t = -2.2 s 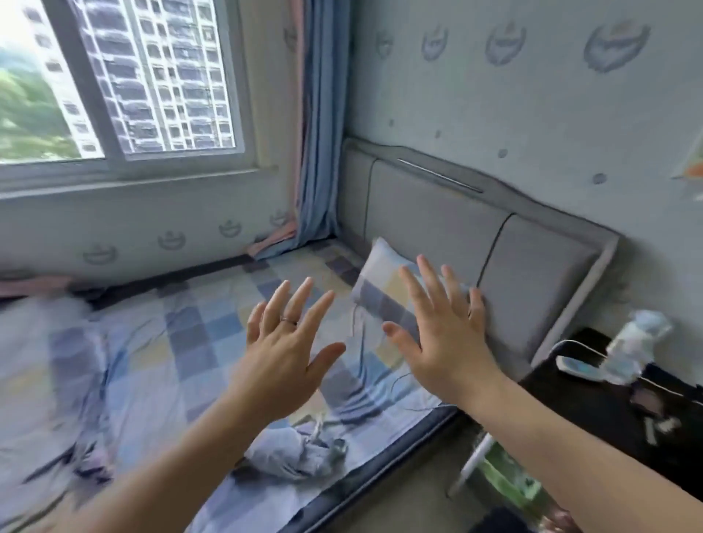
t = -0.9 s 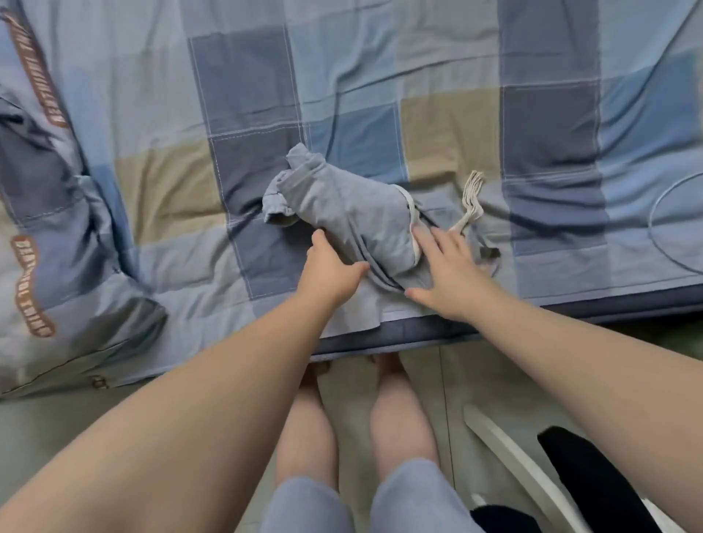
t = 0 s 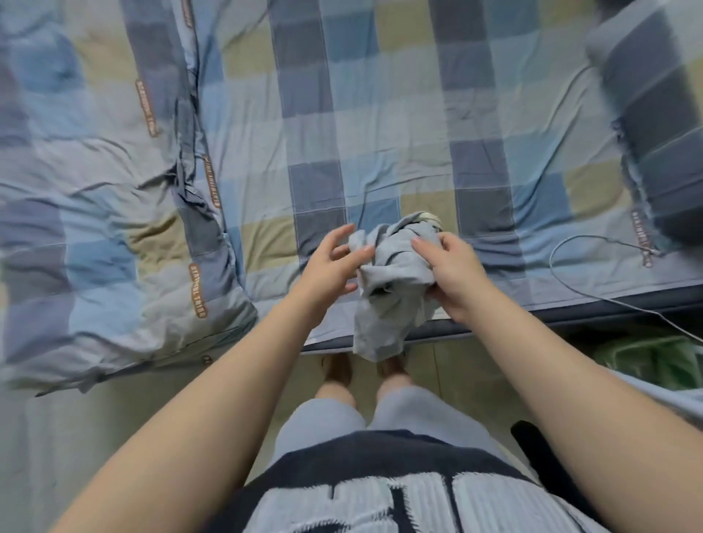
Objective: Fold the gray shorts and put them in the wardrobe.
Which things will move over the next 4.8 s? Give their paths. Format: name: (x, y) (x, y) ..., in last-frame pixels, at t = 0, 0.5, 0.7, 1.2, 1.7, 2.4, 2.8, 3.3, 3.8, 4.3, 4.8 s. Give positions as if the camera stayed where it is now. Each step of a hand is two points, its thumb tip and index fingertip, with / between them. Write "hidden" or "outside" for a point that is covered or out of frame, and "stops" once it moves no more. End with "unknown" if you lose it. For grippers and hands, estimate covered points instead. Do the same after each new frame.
gray drawstring shorts: (393, 280) (361, 266) (339, 255) (306, 219) (320, 122) (199, 178) (232, 142) (265, 130) (251, 165) (242, 125) (248, 91)
left hand: (373, 245)/(361, 230) (309, 202)/(326, 226) (252, 125)/(260, 177) (299, 177)/(275, 47) (153, 76)/(160, 64) outside outside outside/(22, 128) outside outside outside/(11, 33)
right hand: (411, 238)/(411, 244) (431, 237)/(394, 201) (404, 211)/(391, 220) outside/(306, 9) outside (253, 40)/(239, 48) outside outside outside outside outside

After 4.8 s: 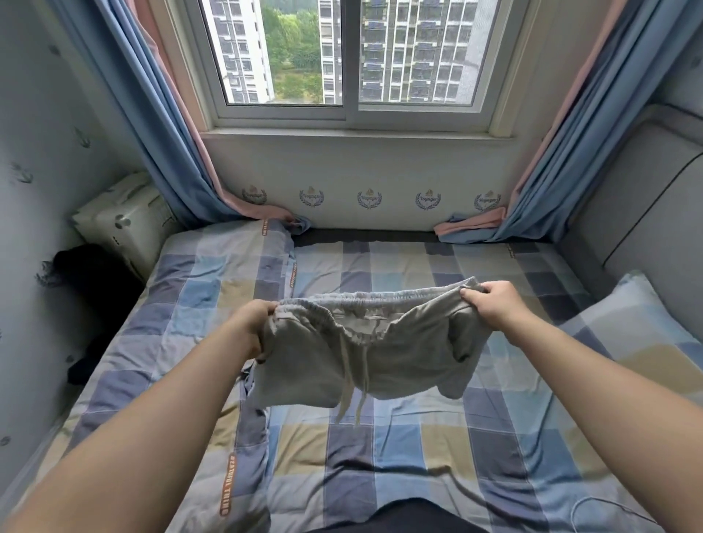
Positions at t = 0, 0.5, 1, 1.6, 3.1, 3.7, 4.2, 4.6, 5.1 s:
gray drawstring shorts: (368, 347) (369, 383) (380, 368) (356, 397) (368, 484) (369, 462) (370, 467) (371, 466) (391, 465)
left hand: (277, 306)/(287, 314) (379, 314)/(375, 287) (366, 340)/(381, 323) (336, 335)/(345, 326) outside (342, 430)/(342, 432) (352, 452)/(328, 459) (356, 448)/(343, 450) (368, 438)/(358, 437)
right hand: (461, 290)/(466, 305) (384, 294)/(383, 301) (408, 342)/(415, 281) (410, 378)/(410, 382) outside (391, 429)/(392, 428) (397, 456)/(410, 461) (383, 453)/(390, 457) (412, 446)/(416, 450)

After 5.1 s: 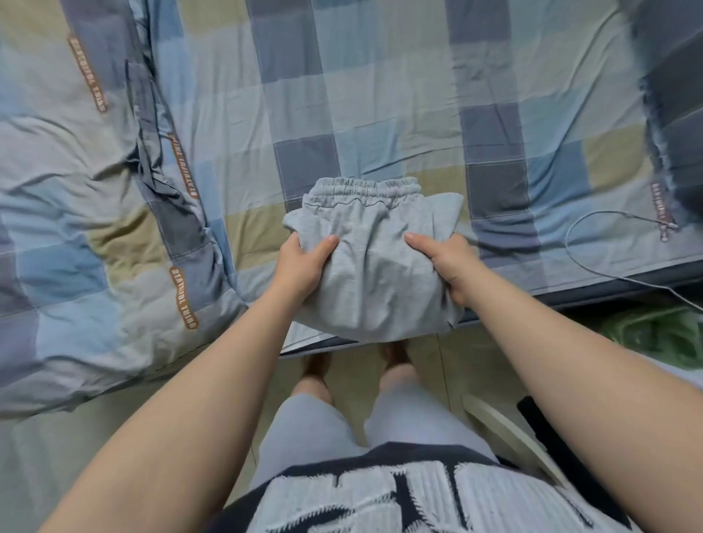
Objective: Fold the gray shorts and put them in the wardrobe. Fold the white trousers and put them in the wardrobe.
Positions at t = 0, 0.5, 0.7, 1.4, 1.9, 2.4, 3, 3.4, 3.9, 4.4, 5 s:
gray drawstring shorts: (373, 262) (466, 361) (578, 481) outside outside outside outside outside outside outside outside
left hand: (335, 236)/(321, 232) (448, 314)/(427, 272) (609, 439)/(582, 384) outside outside outside outside outside outside outside outside
right hand: (402, 235)/(408, 234) (562, 403)/(556, 388) outside outside outside outside outside outside outside outside outside

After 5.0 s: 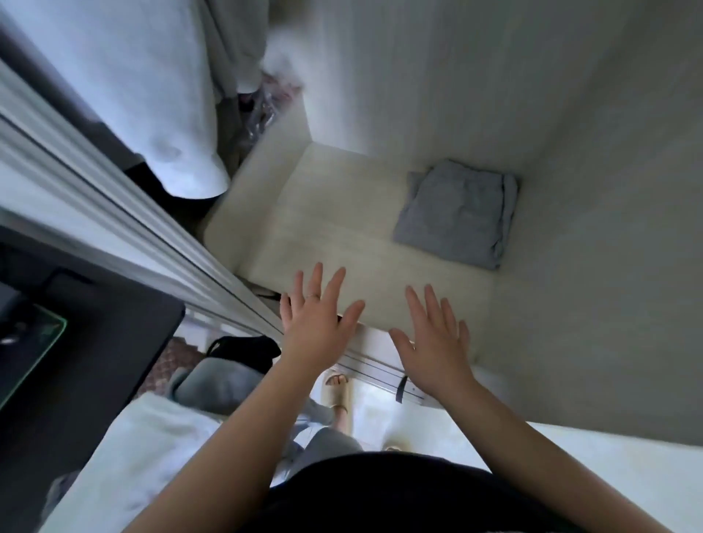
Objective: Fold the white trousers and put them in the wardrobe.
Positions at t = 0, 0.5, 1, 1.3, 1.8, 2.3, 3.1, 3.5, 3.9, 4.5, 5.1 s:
white trousers: (137, 462) (137, 462) (182, 525) (191, 525) outside outside hidden outside hidden hidden hidden
left hand: (359, 300)/(340, 267) (235, 449)/(208, 416) outside outside outside unknown
right hand: (395, 325)/(412, 285) (283, 426)/(282, 359) (191, 471)/(203, 432) (151, 468)/(190, 477) unknown

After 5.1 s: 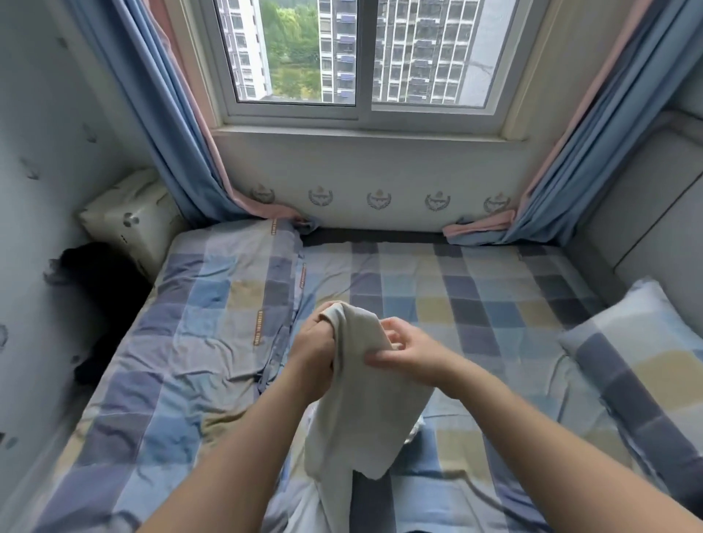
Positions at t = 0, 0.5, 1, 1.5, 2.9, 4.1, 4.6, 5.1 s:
white trousers: (357, 412) (354, 383) (342, 393) (311, 407) (335, 389) (335, 413) (340, 417) (376, 411)
left hand: (338, 323)/(356, 319) (302, 315)/(317, 292) (325, 321)/(335, 304) (272, 322)/(285, 303) (313, 295)/(315, 289) (309, 332)/(322, 338) (304, 329)/(304, 333) (345, 367)/(341, 384)
right hand: (366, 359)/(368, 336) (378, 302)/(372, 306) (379, 320)/(367, 314) (343, 394)/(339, 396) (337, 397)/(358, 365) (373, 425)/(366, 365) (391, 332)/(386, 343) (392, 298)/(390, 307)

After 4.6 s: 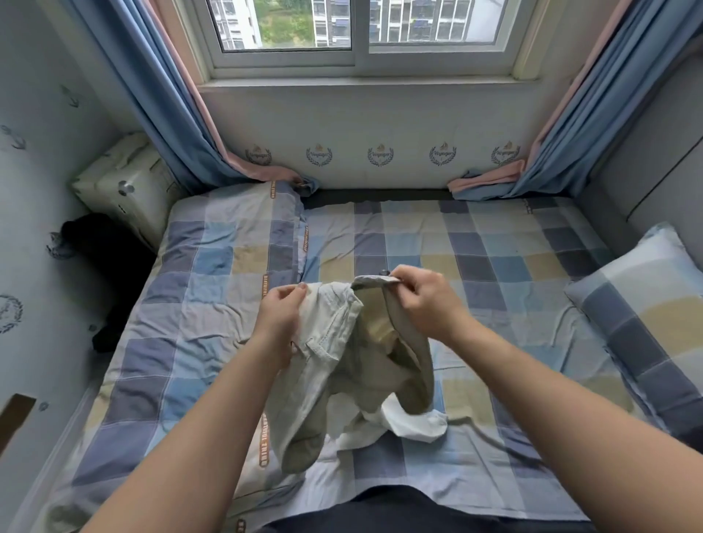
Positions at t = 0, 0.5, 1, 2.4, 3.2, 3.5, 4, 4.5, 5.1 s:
white trousers: (346, 368) (381, 361) (379, 387) (350, 243) (360, 136) (357, 42) outside outside outside
left hand: (306, 285)/(306, 289) (349, 320)/(346, 338) (354, 352)/(359, 348) (138, 64)/(167, 77) outside outside outside unknown
right hand: (395, 284)/(390, 295) (395, 248)/(393, 258) (402, 316)/(400, 324) (518, 123)/(500, 122) outside outside outside unknown

